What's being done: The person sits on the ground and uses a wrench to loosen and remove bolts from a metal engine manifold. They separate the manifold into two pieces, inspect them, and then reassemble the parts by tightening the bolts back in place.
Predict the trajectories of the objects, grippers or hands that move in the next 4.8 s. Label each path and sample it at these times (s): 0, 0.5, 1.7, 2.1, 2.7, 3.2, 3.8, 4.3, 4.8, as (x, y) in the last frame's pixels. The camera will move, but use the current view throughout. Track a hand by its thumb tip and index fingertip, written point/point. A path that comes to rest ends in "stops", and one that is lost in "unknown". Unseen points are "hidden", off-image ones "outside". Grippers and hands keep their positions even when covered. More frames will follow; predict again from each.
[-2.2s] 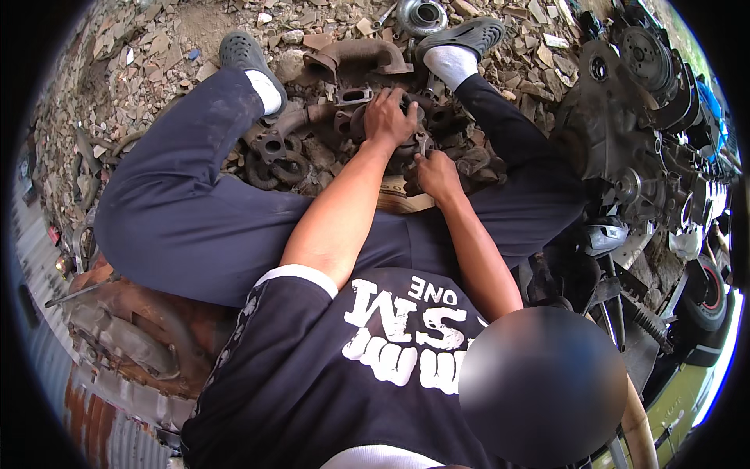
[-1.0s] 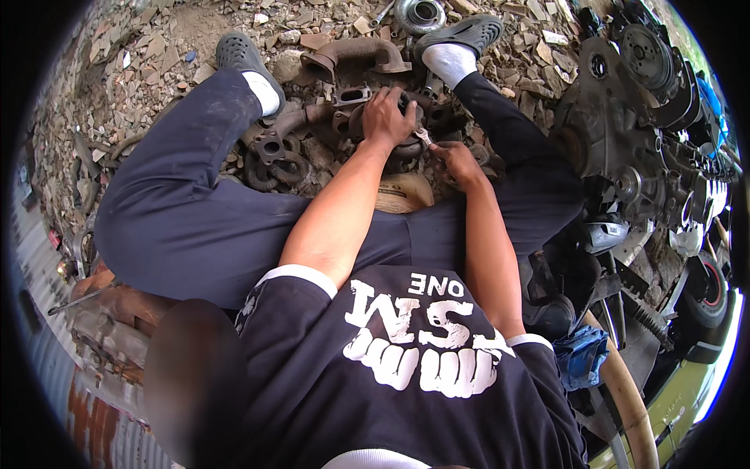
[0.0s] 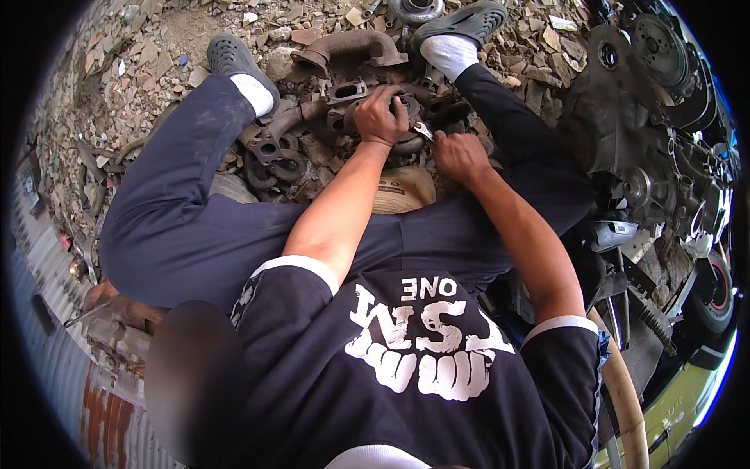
rusty turbocharger assembly: (377, 117) (379, 119) (379, 118) (381, 118) (386, 119) (386, 117) (383, 113) (386, 126) (387, 135)
small open-end wrench: (430, 135) (434, 110) (421, 137) (428, 138) (456, 116) (450, 106) (473, 105) (452, 105) (441, 122)
left hand: (398, 98)/(399, 88) (395, 101)/(396, 91) (397, 100)/(397, 89) (398, 101)/(398, 91) (396, 103)/(397, 93) (397, 98)/(395, 89) (404, 121)/(385, 77) (395, 121)/(396, 87) (355, 118)/(347, 115)
right hand: (437, 142)/(444, 145) (440, 119)/(447, 120) (421, 149)/(427, 138) (430, 143)/(440, 148) (455, 118)/(456, 126) (428, 117)/(447, 119) (454, 110)/(466, 119) (441, 107)/(448, 119) (448, 129)/(450, 129)

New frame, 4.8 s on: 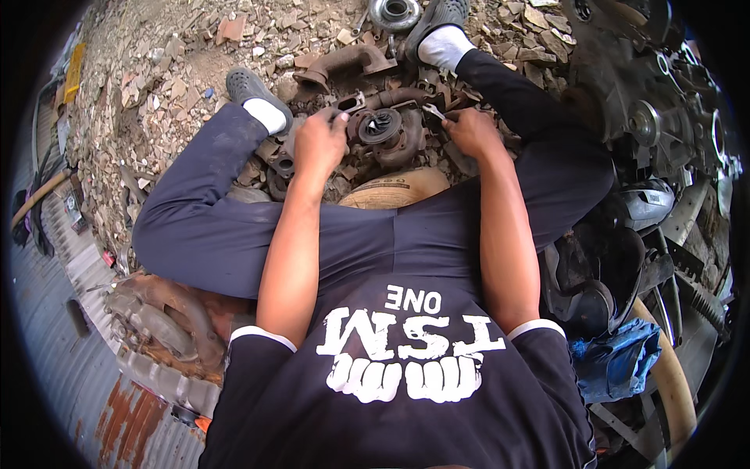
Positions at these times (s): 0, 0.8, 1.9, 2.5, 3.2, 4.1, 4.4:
small open-end wrench: (439, 115) (426, 152) (423, 137) (434, 144) (423, 124) (451, 98) (431, 130)
left hand: (347, 117)/(343, 117) (360, 118)/(355, 105) (397, 148)/(384, 110) (394, 142)/(382, 108) (405, 125)/(394, 96) (398, 123)/(389, 91) (399, 120)/(386, 85)
right hand: (446, 120)/(451, 122) (432, 155)/(431, 145) (422, 130)/(437, 148) (436, 152)/(432, 142) (428, 137)/(424, 125) (452, 117)/(452, 112) (436, 138)/(439, 134)

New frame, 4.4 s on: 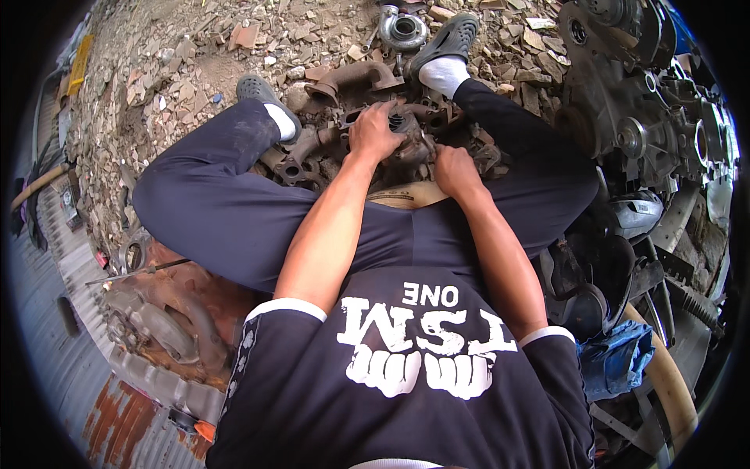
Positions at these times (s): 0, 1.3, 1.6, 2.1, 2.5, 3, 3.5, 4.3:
rusty turbocharger assembly: (393, 132) (399, 131) (397, 135) (412, 107) (425, 123) (501, 45) (277, 32) (261, 39)
left hand: (403, 135)/(392, 102) (383, 118)/(389, 120) (377, 118)/(376, 122) (393, 104)/(392, 83) (477, 231)/(475, 153) (93, 54)/outside (180, 28)/outside (157, 62)/(198, 17)
right hand: (438, 153)/(440, 150) (410, 109)/(420, 119) (412, 119)/(418, 128) (466, 87)/(446, 86) (514, 103)/(473, 92) (634, 93)/(628, 55) outside outside/(352, 16)

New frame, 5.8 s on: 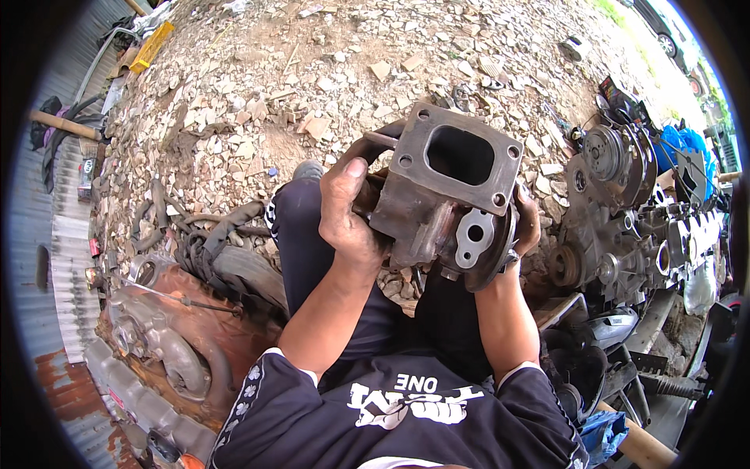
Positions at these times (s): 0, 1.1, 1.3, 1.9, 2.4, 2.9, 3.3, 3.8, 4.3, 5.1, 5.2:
rusty turbocharger assembly: (443, 197) (443, 200) (446, 201) (444, 200) (449, 204) (455, 213) (448, 206) (455, 204) (445, 203) (414, 224) (406, 227)
left hand: (347, 164)/(398, 129) (348, 167)/(398, 132) (351, 165)/(396, 133) (352, 166)/(397, 132) (360, 168)/(409, 137) (366, 170)/(416, 138) (362, 161)/(403, 144) (382, 160)/(425, 144) (381, 165)/(416, 154) (378, 195)/(405, 196) (374, 202)/(403, 204)
right hand: (531, 194)/(492, 192) (535, 203)/(491, 163) (532, 202)/(494, 165) (528, 194)/(485, 163) (539, 207)/(497, 186) (532, 215)/(493, 206) (526, 208)/(486, 208) (521, 197)/(494, 185) (514, 188)/(480, 171) (446, 193)/(436, 195) (431, 199)/(425, 201)

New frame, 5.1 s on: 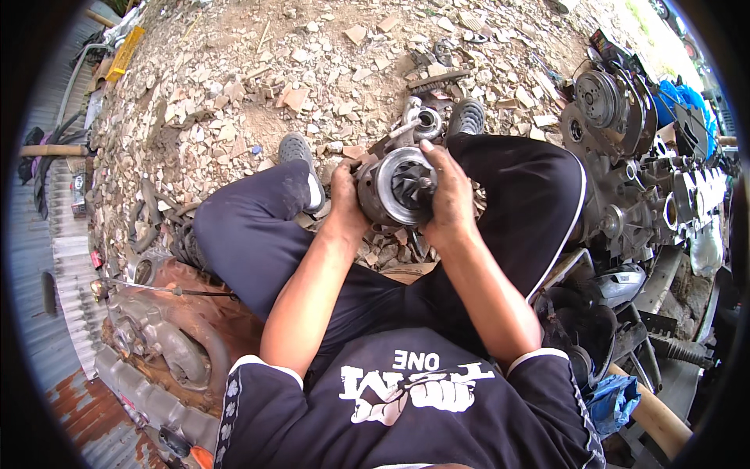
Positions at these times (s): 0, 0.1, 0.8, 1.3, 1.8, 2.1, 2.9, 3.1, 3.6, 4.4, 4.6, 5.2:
rusty turbocharger assembly: (397, 183) (391, 187) (390, 189) (385, 188) (384, 191) (382, 193) (381, 194) (382, 195) (380, 189) (382, 182) (379, 181) (375, 182)
long silver combination wrench: hidden hidden hidden (451, 164) (449, 164) (448, 172) (413, 192) (405, 196) (400, 188) (401, 194) (397, 193) (391, 189)
left hand: (358, 157)/(386, 155) (357, 165)/(388, 164) (385, 177)/(373, 171) (382, 187)/(365, 171) (373, 183)/(364, 176) (368, 182)/(359, 176) (372, 180)/(360, 169) (375, 177)/(360, 170) (384, 177)/(360, 171) (384, 168)/(370, 161) (382, 167)/(377, 164) (377, 166)/(371, 166)
right hand: (425, 145)/(416, 149) (412, 155)/(406, 158) (389, 186)/(386, 181) (451, 176)/(456, 180) (453, 173)/(457, 170) (445, 169)/(452, 171) (423, 199)/(419, 192) (415, 207)/(413, 198) (408, 203)/(407, 191) (413, 214)/(409, 192) (409, 214)/(407, 191) (397, 216)/(401, 188)

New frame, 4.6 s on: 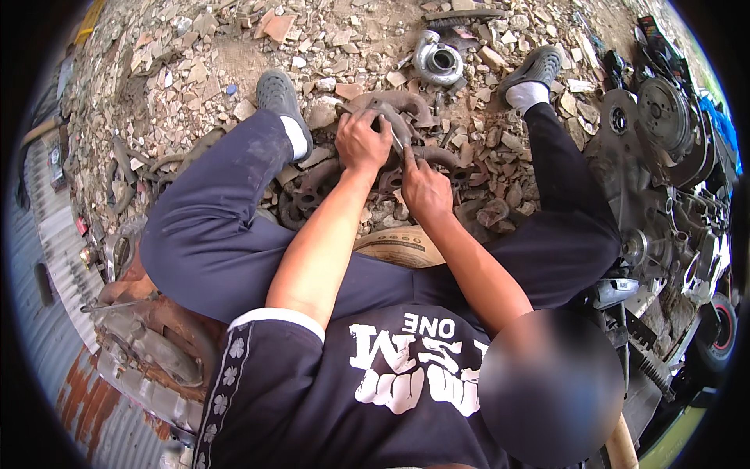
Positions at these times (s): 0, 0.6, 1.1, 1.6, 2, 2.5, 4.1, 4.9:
rusty turbocharger assembly: (379, 132) (374, 132) (379, 134) (380, 132) (385, 144) (381, 147) stops
long silver combination wrench: (400, 147) (393, 141) (399, 144) (400, 138) (412, 147) (416, 157) stops
left hand: (383, 115)/(377, 111) (376, 114)/(369, 112) (381, 116)/(375, 113) (383, 114)/(373, 109) (407, 139)/(404, 129) (401, 155)/(400, 134) stops
right hand: (412, 174)/(412, 145) (398, 175)/(405, 141) (414, 175)/(410, 138) (415, 169)/(410, 134) (419, 169)/(411, 133) (445, 142)/(445, 134) (478, 164)/(490, 177) (408, 100)/(426, 100)

